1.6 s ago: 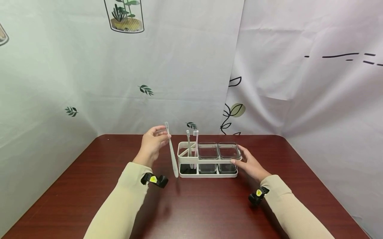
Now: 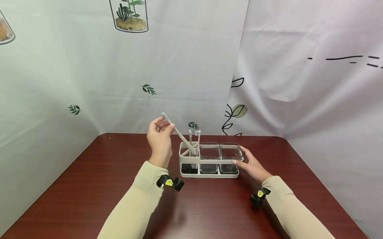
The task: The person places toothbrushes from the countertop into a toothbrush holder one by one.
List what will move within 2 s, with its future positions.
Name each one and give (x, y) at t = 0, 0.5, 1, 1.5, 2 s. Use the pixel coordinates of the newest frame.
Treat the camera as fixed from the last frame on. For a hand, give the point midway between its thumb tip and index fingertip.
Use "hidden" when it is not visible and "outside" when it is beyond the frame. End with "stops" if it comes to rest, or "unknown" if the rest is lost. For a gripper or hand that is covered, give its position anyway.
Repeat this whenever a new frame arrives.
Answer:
white toothbrush: (180, 134) (181, 134) (186, 138) (189, 144) (191, 148)
left hand: (166, 121) (170, 123) (178, 128) (181, 133) (184, 137)

